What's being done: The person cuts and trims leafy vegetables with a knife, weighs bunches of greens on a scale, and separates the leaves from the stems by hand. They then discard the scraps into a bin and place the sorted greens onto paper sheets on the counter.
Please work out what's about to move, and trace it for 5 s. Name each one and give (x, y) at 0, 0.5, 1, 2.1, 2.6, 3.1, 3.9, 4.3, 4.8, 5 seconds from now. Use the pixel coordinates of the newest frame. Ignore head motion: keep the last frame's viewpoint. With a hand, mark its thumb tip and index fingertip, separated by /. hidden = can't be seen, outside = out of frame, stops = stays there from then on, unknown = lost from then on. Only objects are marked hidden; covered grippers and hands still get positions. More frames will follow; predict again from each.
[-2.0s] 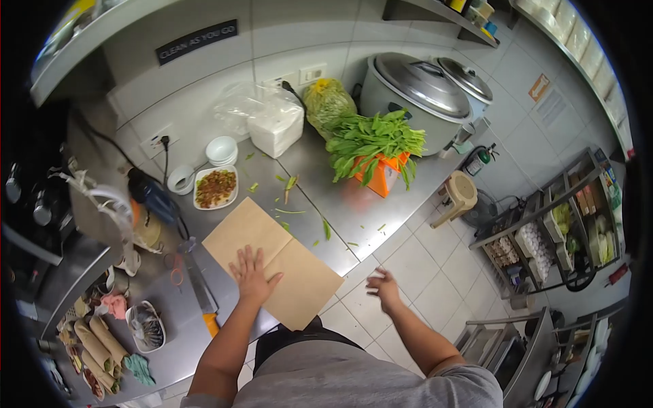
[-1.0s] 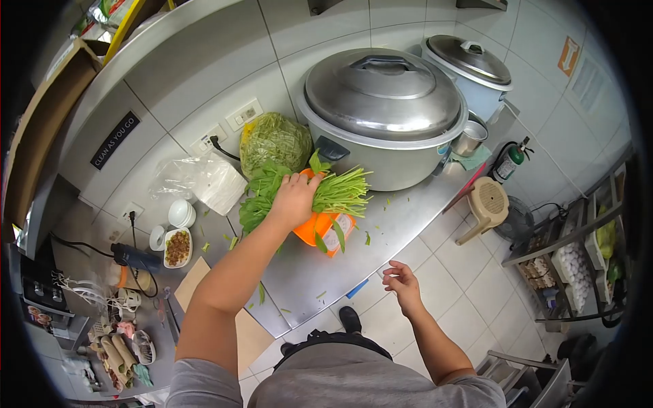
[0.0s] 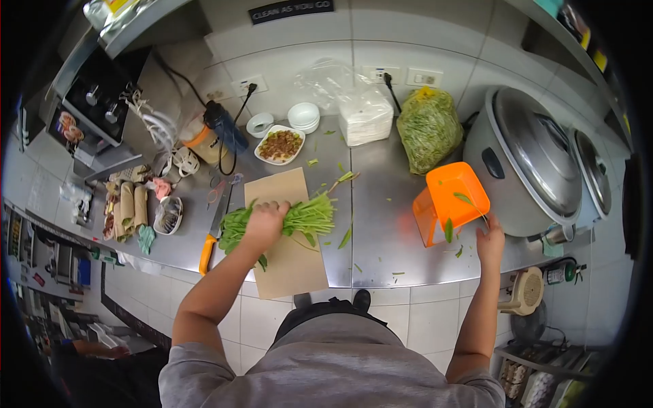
bunch of leafy greens: (276, 221) (275, 231) (271, 232) (263, 226) stops
orange kitchen scale: (449, 203) (449, 203) (449, 203) (449, 203) (449, 203) (447, 203) (374, 222) (443, 203) hidden hidden
left hand: (276, 221)/(285, 206) (278, 253)/(271, 203) (228, 245)/(219, 222) (264, 292)/(267, 277) (362, 265)/(368, 253) (341, 235)/(324, 204) (361, 224)/(376, 226) (383, 156)/(385, 144) (454, 154)/(435, 130) (473, 185)/(464, 165)
right hand: (484, 229)/(495, 212) (315, 216)/(306, 204) (348, 228)/(347, 221) (327, 232)/(333, 220) (447, 230)/(448, 237) (457, 226)/(471, 211) (390, 248)/(426, 218) (485, 253)/(487, 225) unknown

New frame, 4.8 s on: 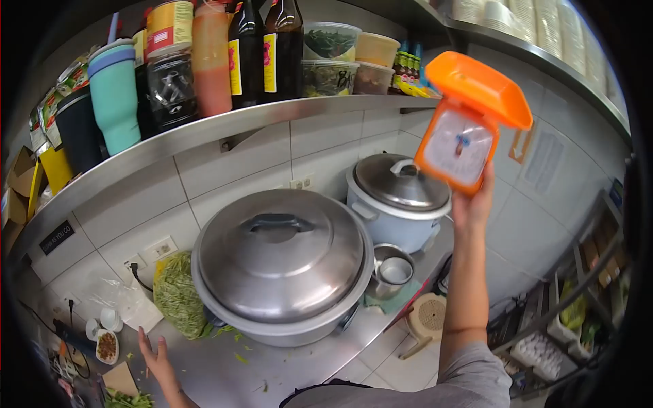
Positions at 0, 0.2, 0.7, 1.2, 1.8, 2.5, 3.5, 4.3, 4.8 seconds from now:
brown paper sheet: (123, 388) (123, 388) (123, 388) (123, 388) (123, 388) (123, 388) (123, 388) (123, 388) outside
orange kitchen scale: (469, 120) (447, 71) hidden hidden hidden hidden hidden hidden hidden
left hand: (158, 338)/(137, 325) (191, 352)/(171, 341) (273, 403)/(249, 400) (220, 330)/(214, 322) (195, 377)/(196, 374) (212, 359)/(216, 351) outside unknown
right hand: (490, 164)/(475, 148) (463, 94)/(455, 86) (397, 79)/(397, 75) (327, 366)/(321, 361) (219, 327)/(215, 318) (239, 374)/(244, 356) (177, 384)/(172, 384) unknown

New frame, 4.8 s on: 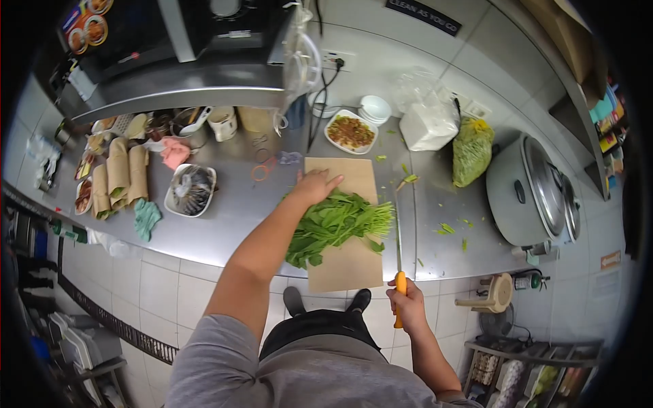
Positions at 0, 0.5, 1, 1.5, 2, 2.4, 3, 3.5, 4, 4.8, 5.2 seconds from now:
bunch of leafy greens: (336, 223) (337, 226) (337, 224) (346, 216) (360, 227) (350, 227) stops
orange-handled knife: (399, 260) (356, 240) (342, 230) (393, 238) (427, 224) (435, 234) (364, 349) outside hidden outside hidden
left hand: (342, 181)/(330, 169) (333, 240)/(331, 213) (334, 240)/(331, 222) (356, 205)/(349, 183) (376, 239)/(389, 204) (364, 230)/(370, 201) (367, 210)/(386, 175) (423, 307)/(452, 275) outside (201, 363)/(212, 363) (238, 349)/(249, 348)
right hand: (388, 292)/(391, 285) (363, 289)/(374, 260) (348, 272)/(355, 247) (395, 277)/(407, 253) (432, 258)/(440, 239) (439, 271)/(450, 253) (342, 374)/(356, 369) (197, 390)/(195, 389) unknown

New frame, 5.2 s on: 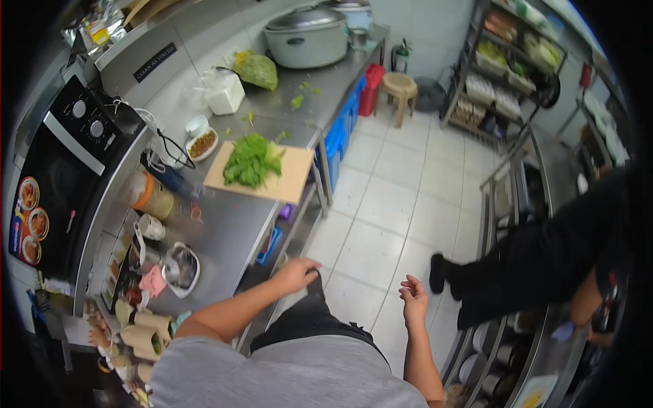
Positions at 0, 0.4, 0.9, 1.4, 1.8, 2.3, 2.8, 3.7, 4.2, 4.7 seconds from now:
left hand: (316, 274)/(319, 265) (262, 202)/(265, 195) (258, 176)/(255, 171) (282, 158)/(277, 156) (283, 159)/(279, 158) (281, 174)/(276, 174) (274, 188)/(269, 187) (272, 203)/(268, 203) (275, 208)/(270, 209) (283, 201)/(278, 199)
right hand: (404, 290)/(410, 277) (322, 164)/(319, 152) (298, 100)/(297, 99) (285, 130)/(275, 130) (280, 130)/(278, 129) (241, 133)/(241, 132) (225, 130)/(223, 131) (216, 123)/(215, 123) (220, 127)/(218, 127) (233, 129)/(229, 129)

